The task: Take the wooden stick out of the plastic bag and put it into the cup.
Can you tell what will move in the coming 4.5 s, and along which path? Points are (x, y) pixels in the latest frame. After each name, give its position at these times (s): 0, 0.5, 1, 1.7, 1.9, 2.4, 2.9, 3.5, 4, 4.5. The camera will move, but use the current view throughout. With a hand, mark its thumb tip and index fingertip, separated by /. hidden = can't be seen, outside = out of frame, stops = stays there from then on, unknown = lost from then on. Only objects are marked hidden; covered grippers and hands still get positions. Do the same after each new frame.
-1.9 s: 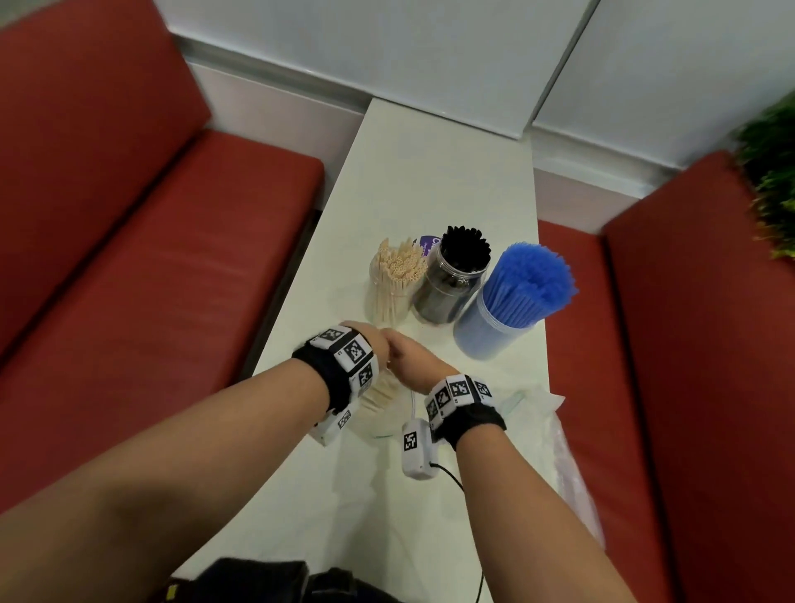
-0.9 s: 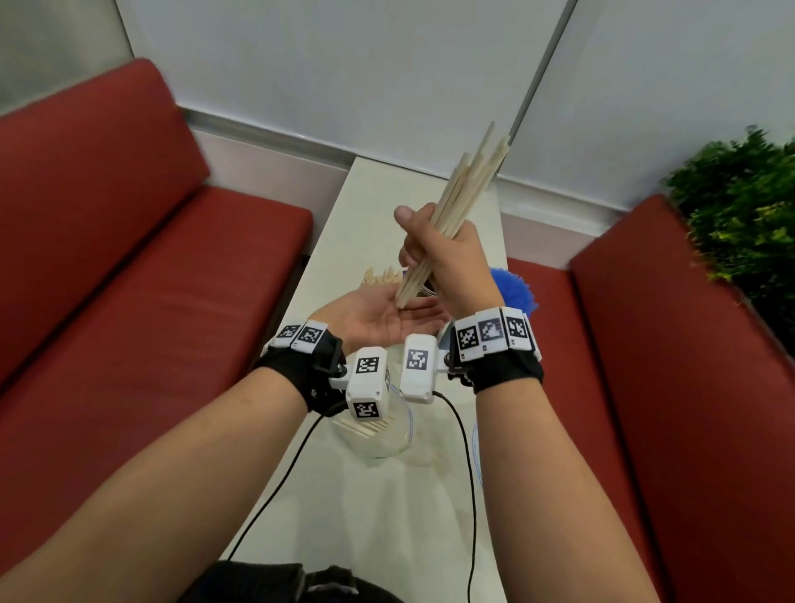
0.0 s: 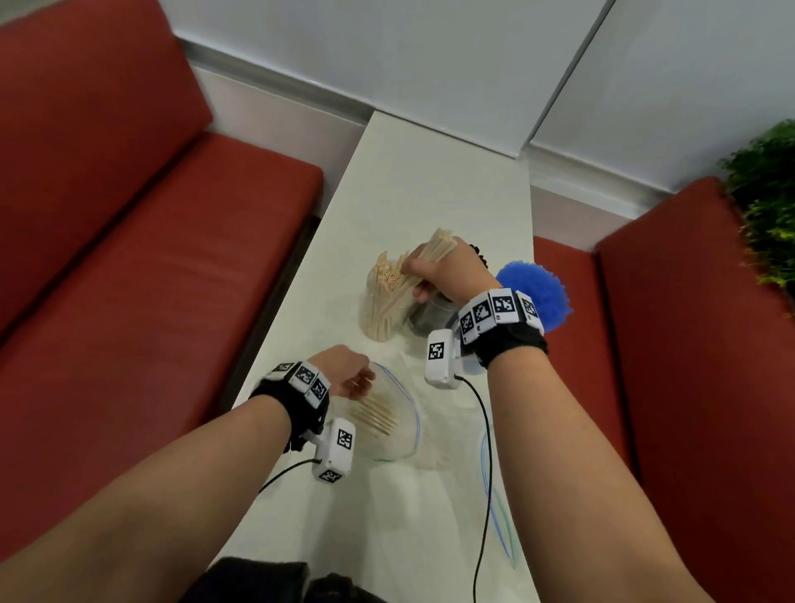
clear zip bag with blue seal: (379, 425) (374, 430) (374, 424) (364, 428) (367, 439) (367, 500) (367, 500) (367, 500) (387, 416) (387, 410)
bundle of wooden sticks: hidden hidden hidden (373, 411) (370, 395) (416, 346) (443, 290) (431, 297) (426, 256) (423, 253)
left hand: (365, 372)/(372, 380) (370, 443)/(377, 399) (367, 424)/(379, 393) (362, 387)/(360, 385) (369, 374)/(365, 368) (419, 230)/(421, 258) (414, 303)/(433, 322) (383, 355)/(390, 372) (385, 403)/(372, 403) (394, 419)/(375, 396)
right hand: (406, 268)/(410, 271) (402, 263)/(407, 275) (371, 285)/(394, 251) (378, 388)/(370, 370) (358, 405)/(368, 363) (401, 316)/(404, 339) (421, 238)/(433, 261) (419, 284)/(424, 293) (422, 239)/(425, 249) (417, 238)/(419, 246)

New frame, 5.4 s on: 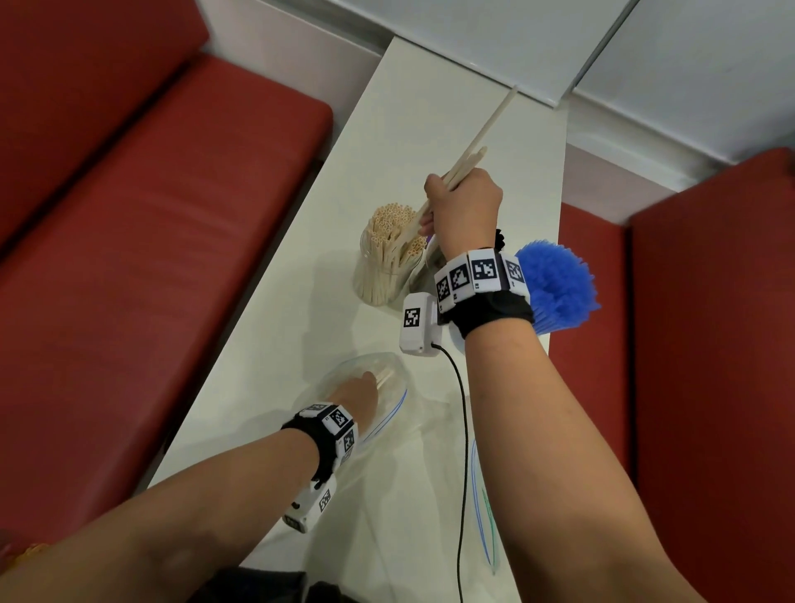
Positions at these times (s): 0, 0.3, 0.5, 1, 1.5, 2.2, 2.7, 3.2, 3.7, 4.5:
clear zip bag with blue seal: (366, 410) (365, 411) (361, 417) (359, 427) (355, 425) (345, 438) (338, 443) (309, 508) stops
bundle of wooden sticks: (437, 205) (421, 226) (421, 227) (416, 228) (409, 236) hidden hidden hidden hidden hidden
bundle of wooden sticks: (381, 379) (375, 376) (378, 375) (379, 375) (383, 375) (374, 390) (367, 393) (332, 393) (308, 311) (303, 298)
single wooden stick: hidden hidden hidden hidden hidden (306, 314) (306, 314) (306, 314) (306, 314) (318, 346)
left hand: (360, 395)/(363, 371) (364, 382)/(359, 373) (374, 384)/(375, 379) (389, 380)/(386, 383) (395, 374)/(399, 377) (384, 393)/(382, 402) (378, 395)/(362, 412) (364, 337)/(362, 372) (354, 278)/(340, 312) (338, 289)/(329, 305)
right hand: (438, 185)/(438, 200) (415, 208)/(417, 228) (413, 206)/(414, 233) (405, 217)/(414, 236) (409, 203)/(409, 222) (401, 217)/(413, 218) (421, 229)/(425, 235) (365, 343)/(346, 373) (309, 380)/(320, 362) (331, 314)/(321, 306)

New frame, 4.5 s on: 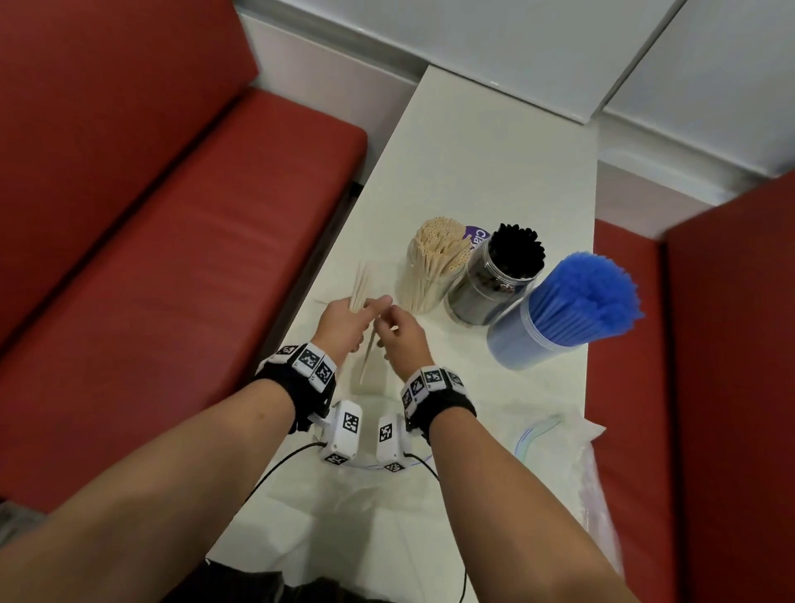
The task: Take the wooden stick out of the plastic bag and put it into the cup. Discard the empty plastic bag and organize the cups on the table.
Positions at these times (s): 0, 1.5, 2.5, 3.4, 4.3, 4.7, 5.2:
clear zip bag with blue seal: (360, 485) (360, 485) (360, 485) (400, 430) (392, 353) (460, 311) (528, 400)
bundle of wooden sticks: (358, 305) (427, 234) (461, 276) (476, 232) hidden hidden hidden
left hand: (388, 297)/(378, 313) (463, 213)/(444, 255) (434, 276)/(442, 291) (398, 421)/(391, 414) (419, 322)/(401, 333) (450, 259)/(456, 265) (473, 219)/(467, 233)
right hand: (380, 321)/(370, 313) (460, 275)/(406, 295) (450, 244)/(454, 260) (471, 224)/(472, 227) (434, 234)/(450, 205) (477, 319)/(467, 324) (656, 375)/(628, 418)

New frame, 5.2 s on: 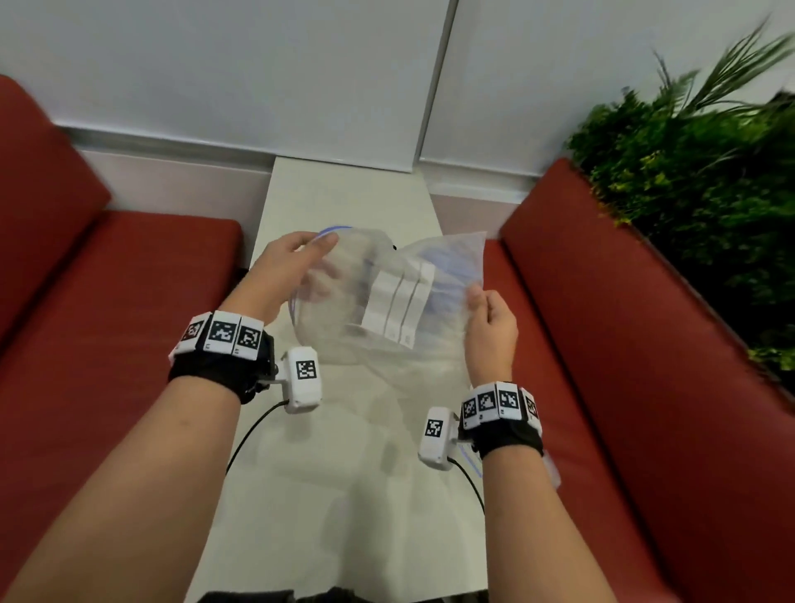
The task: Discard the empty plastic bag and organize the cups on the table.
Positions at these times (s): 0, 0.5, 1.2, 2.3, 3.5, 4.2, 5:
clear zip bag with blue seal: (391, 305) (465, 284) (458, 318) (420, 306) (492, 400) (431, 364) (108, 429)
clear zip bag with green-blue seal: (547, 466) (547, 466) (547, 466) (547, 466) (497, 446) (437, 384) (133, 441)
left hand: (332, 230)/(335, 244) (360, 235)/(395, 260) (397, 239)/(371, 285) (352, 256)/(355, 276) (482, 373)/(472, 361) (416, 357)/(419, 344) (106, 452)/(124, 449)
right hand: (477, 288)/(475, 321) (531, 279)/(528, 306) (496, 331)/(492, 350) (470, 308)/(451, 321) (495, 422)/(509, 401) (429, 405)/(431, 374) (128, 418)/(119, 409)

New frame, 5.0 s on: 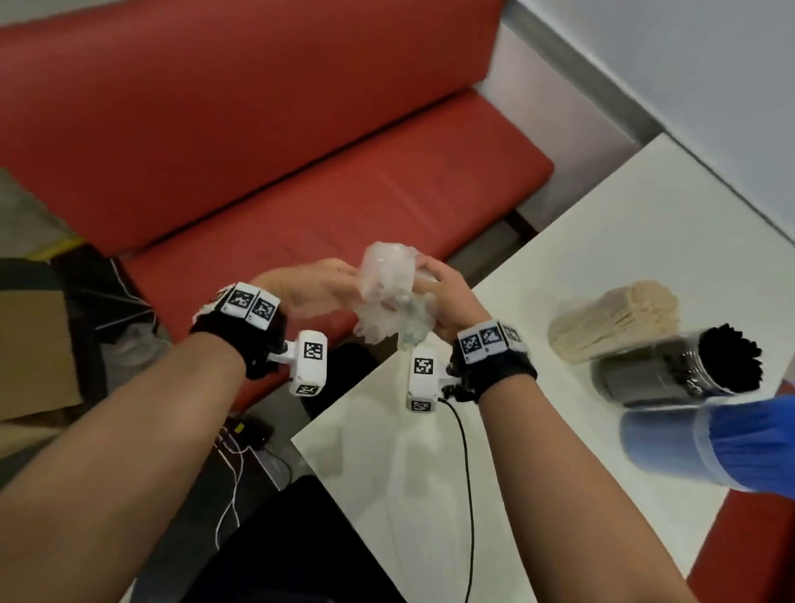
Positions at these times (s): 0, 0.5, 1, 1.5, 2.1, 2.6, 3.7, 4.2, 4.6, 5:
clear zip bag with blue seal: (391, 288) (315, 334) (329, 371) (330, 373) hidden hidden hidden hidden hidden hidden
clear zip bag with green-blue seal: (397, 313) (320, 344) (330, 379) (335, 380) hidden hidden hidden hidden hidden hidden
clear cup of wooden sticks: (614, 321) (614, 321) (614, 321) (614, 321) (614, 321) (614, 321) (659, 269) stops
clear jar of black straws: (677, 368) (677, 368) (677, 368) (677, 368) (677, 368) (677, 368) (677, 368) (684, 337) (694, 311) (681, 290)
cup of blue straws: (714, 444) (714, 444) (714, 444) (714, 444) (714, 444) (742, 442) outside stops
left hand: (375, 301)/(379, 304) (304, 343)/(309, 332) (331, 371)/(323, 368) (320, 354)/(321, 347) (572, 333)/(583, 326) (648, 358)/(647, 270) (607, 308)/(597, 259) (669, 349)/(660, 319) (675, 327)/(676, 325) outside
right hand: (399, 285)/(399, 273) (321, 323)/(314, 310) (344, 367)/(332, 348) (352, 331)/(353, 325) (586, 373)/(593, 355) (694, 424)/(773, 469) (705, 410)/(746, 407) (667, 367)/(689, 360) (680, 353)/(693, 345) (769, 384)/outside

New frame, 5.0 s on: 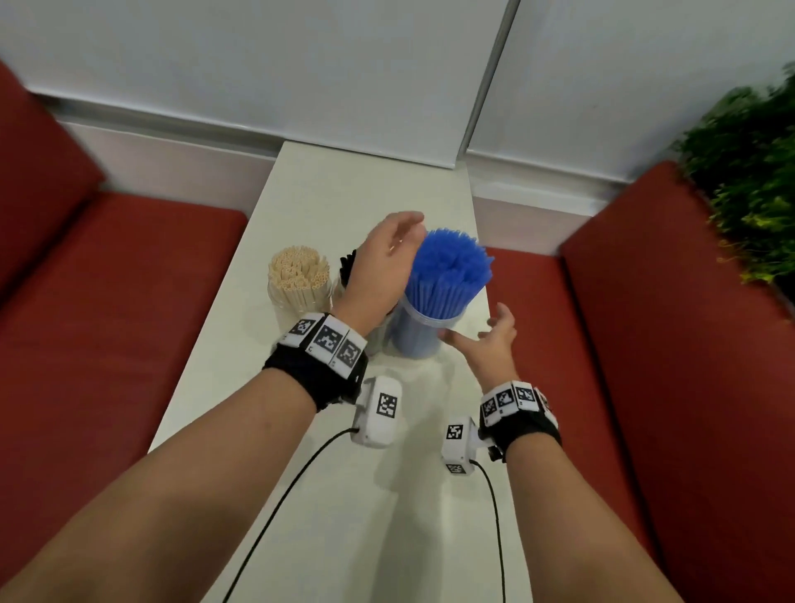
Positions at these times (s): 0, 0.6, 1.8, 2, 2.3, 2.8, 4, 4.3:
clear jar of black straws: (348, 283) (348, 283) (348, 283) (348, 283) (348, 283) (358, 306) (373, 306) (382, 301)
cup of blue straws: (435, 293) (446, 286) (465, 291) (462, 292) (458, 292) (465, 274) stops
left hand: (419, 228)/(425, 218) (451, 239)/(439, 234) (444, 226)/(423, 208) (437, 226)/(430, 210) (432, 241)/(428, 227) (330, 295)/(343, 274) (394, 310)/(363, 274) (399, 315)/(359, 270)
right hand: (439, 331)/(493, 307) (422, 308)/(453, 261) (459, 279)/(512, 247) (489, 253)/(516, 230) (457, 256)/(479, 231) (350, 280)/(366, 232) (353, 275)/(365, 255) (403, 247)/(368, 244)

